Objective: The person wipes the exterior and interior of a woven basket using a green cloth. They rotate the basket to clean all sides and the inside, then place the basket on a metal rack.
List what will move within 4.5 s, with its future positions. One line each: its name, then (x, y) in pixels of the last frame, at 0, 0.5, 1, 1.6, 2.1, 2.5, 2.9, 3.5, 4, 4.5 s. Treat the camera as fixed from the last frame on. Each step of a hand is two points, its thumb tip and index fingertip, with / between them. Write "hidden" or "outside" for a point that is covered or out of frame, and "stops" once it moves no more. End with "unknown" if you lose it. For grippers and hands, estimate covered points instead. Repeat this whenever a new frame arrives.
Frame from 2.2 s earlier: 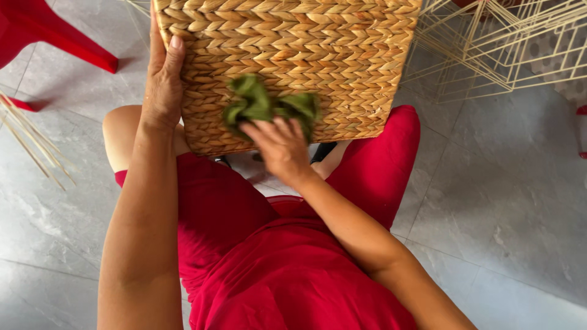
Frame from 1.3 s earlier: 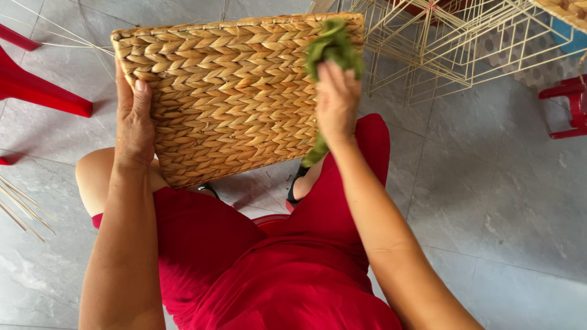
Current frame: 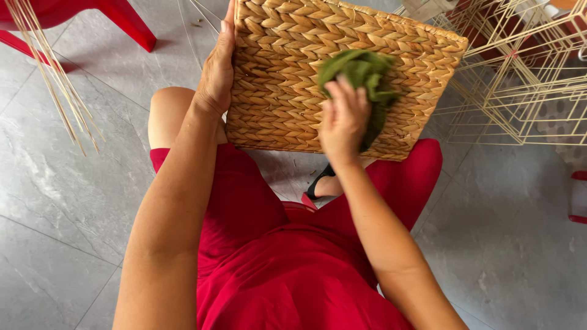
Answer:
green cloth: (360, 84) (335, 94) (273, 115) (355, 133) (318, 119) (369, 141) (359, 118) (281, 69) (402, 114) (287, 57)
left hand: (222, 23)/outside (232, 25)/outside (231, 24)/(243, 4) (235, 21)/(247, 2) (241, 21)/outside (238, 26)/outside (243, 28)/outside (251, 26)/outside (251, 25)/outside (237, 25)/outside
right hand: (330, 99)/(329, 85) (323, 119)/(315, 105) (248, 135)/(234, 126) (339, 162)/(332, 149) (297, 144)/(298, 129) (384, 117)/(384, 120) (357, 114)/(390, 80) (264, 114)/(267, 98) (427, 110)/(441, 99) (268, 68)/(265, 39)

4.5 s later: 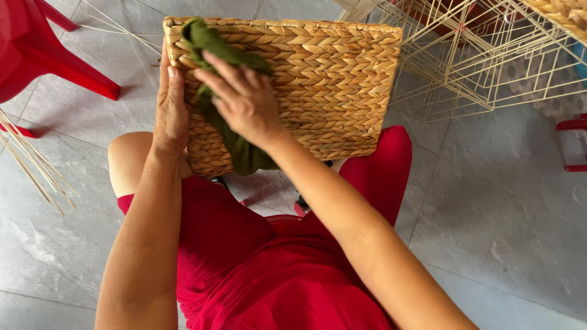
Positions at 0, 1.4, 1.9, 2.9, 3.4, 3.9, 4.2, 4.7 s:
woven rectangular basket: (284, 92) (282, 93) (298, 98) (313, 140) (309, 112) (305, 97) (304, 98) (317, 85)
green cloth: (229, 82) (372, 130) (387, 152) hidden hidden (450, 143) (426, 153) (282, 136)
left hand: (170, 65)/(170, 35) (177, 62)/(174, 32) (111, 87)/(137, 59) (180, 116)/(178, 85) (186, 90)/(170, 42) (177, 98)/(126, 41) (186, 109)/(144, 52) (193, 129)/(154, 64)
right hand: (215, 96)/(202, 71) (400, 102)/(409, 91) (426, 118)/(411, 103) (426, 121)/(408, 108) (433, 122)/(421, 110) (496, 138)/(486, 125) (471, 146)/(435, 132) (295, 148)/(291, 130)

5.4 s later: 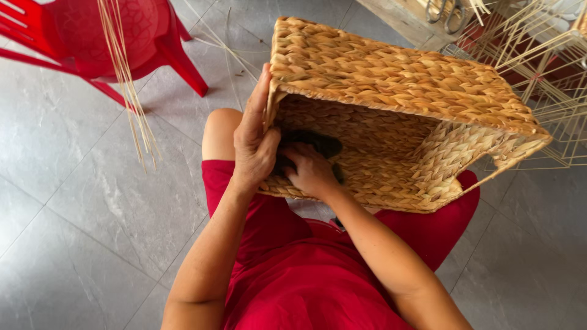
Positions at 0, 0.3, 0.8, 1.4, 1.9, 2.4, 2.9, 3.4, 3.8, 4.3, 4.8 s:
woven rectangular basket: (390, 115) (384, 121) (377, 120) (376, 121) (371, 132) (368, 140) (372, 141) stops
green cloth: (307, 148) (393, 160) (293, 147) (358, 156) (374, 153) (329, 156) (404, 166) (305, 139) (401, 161) (304, 148) (368, 173)
left hand: (271, 134)/(268, 76) (274, 137)/(271, 77) (271, 131)/(264, 71) (273, 133)/(269, 73) (269, 136)/(257, 80) (273, 138)/(239, 72) (271, 139)/(263, 88) (266, 139)/(250, 90) (270, 137)/(263, 82) (268, 140)/(258, 91) (273, 140)/(265, 93)
right hand: (289, 169)/(283, 153) (388, 172)/(394, 158) (271, 175)/(273, 158) (323, 166)/(329, 158) (375, 166)/(377, 154) (288, 175)/(291, 166) (395, 183)/(401, 176) (280, 166)/(281, 151) (394, 171)/(403, 166) (272, 185)/(274, 166) (373, 184)/(377, 166)

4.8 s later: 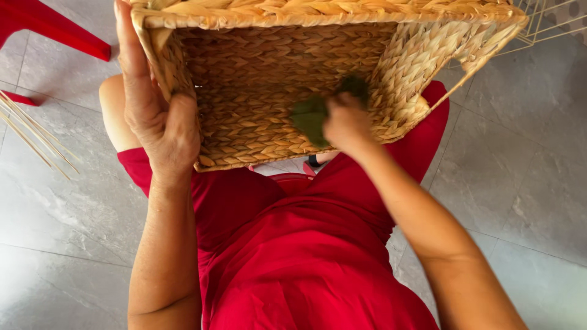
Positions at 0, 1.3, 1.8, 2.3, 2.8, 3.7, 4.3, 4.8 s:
woven rectangular basket: (307, 72) (299, 80) (285, 51) (278, 45) (280, 24) (259, 15) (266, 51) (276, 76)
green cloth: (323, 110) (261, 119) (322, 107) (295, 153) (283, 136) (266, 136) (292, 102) (309, 96)
left hand: (184, 101)/(128, 36) (163, 112)/(97, 21) (186, 98)/(168, 50) (132, 20)/outside outside (213, 118)/(167, 52) (216, 136)/(163, 104) (217, 133)/(166, 98)
right hand: (330, 121)/(330, 99) (299, 138)/(297, 125) (355, 125)/(357, 120) (321, 168)/(319, 153) (298, 156)/(304, 136) (256, 167)/(254, 137) (290, 130)/(286, 108) (319, 118)/(318, 96)

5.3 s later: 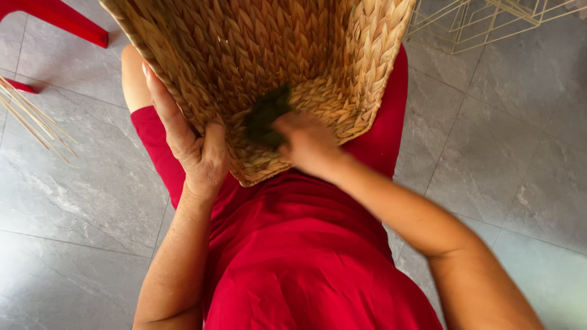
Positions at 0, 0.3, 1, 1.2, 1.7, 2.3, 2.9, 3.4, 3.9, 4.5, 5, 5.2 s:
woven rectangular basket: (266, 60) (279, 66) (286, 69) (273, 61) (262, 34) (279, 25) (313, 21) (312, 50) (300, 44) (286, 66) (285, 75) (278, 75)
green cloth: (266, 117) (293, 101) (295, 91) (246, 123) (284, 106) (302, 107) (302, 118) (299, 93) (287, 97) (271, 104) (298, 95) (219, 121)
left hand: (210, 123)/(154, 87) (212, 125)/(163, 83) (214, 124)/(168, 84) (210, 124)/(157, 81) (213, 132)/(165, 78) (212, 131)/(164, 77) (208, 97)/outside outside (119, 18)/outside (139, 121)/(90, 51) (143, 126)/(82, 58) (138, 127)/(81, 71)
right hand: (283, 148)/(275, 123) (286, 139)/(285, 117) (290, 128)/(285, 104) (247, 159)/(237, 133) (273, 137)/(273, 114) (304, 133)/(302, 108) (315, 127)/(310, 105) (324, 111)/(322, 88) (305, 117)/(304, 91) (292, 124)/(280, 105) (295, 123)/(287, 101) (222, 163)/(205, 141)

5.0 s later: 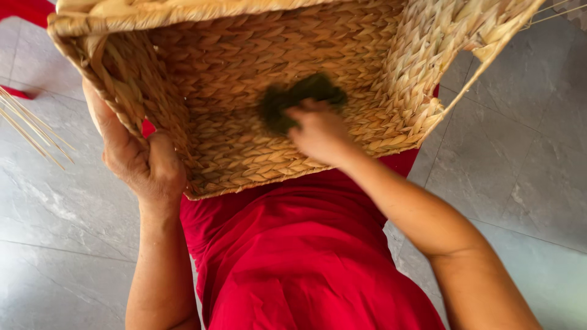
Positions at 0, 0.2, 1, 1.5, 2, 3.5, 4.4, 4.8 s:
green cloth: (297, 101) (221, 128) (239, 133) (361, 105) (244, 119) (258, 123) (239, 135) (341, 115)
left hand: (150, 138)/(93, 79) (145, 139)/(92, 89) (147, 141)/(95, 93) (155, 145)/(104, 95) (155, 148)/(101, 98) (155, 143)/(101, 90) (149, 146)/(97, 92) (154, 144)/(98, 89)
right hand: (294, 128)/(287, 106) (225, 169)/(208, 148) (239, 176)/(228, 153) (367, 132)/(373, 114) (255, 147)/(240, 124) (247, 156)/(236, 136) (235, 179)/(224, 155) (347, 135)/(358, 124)

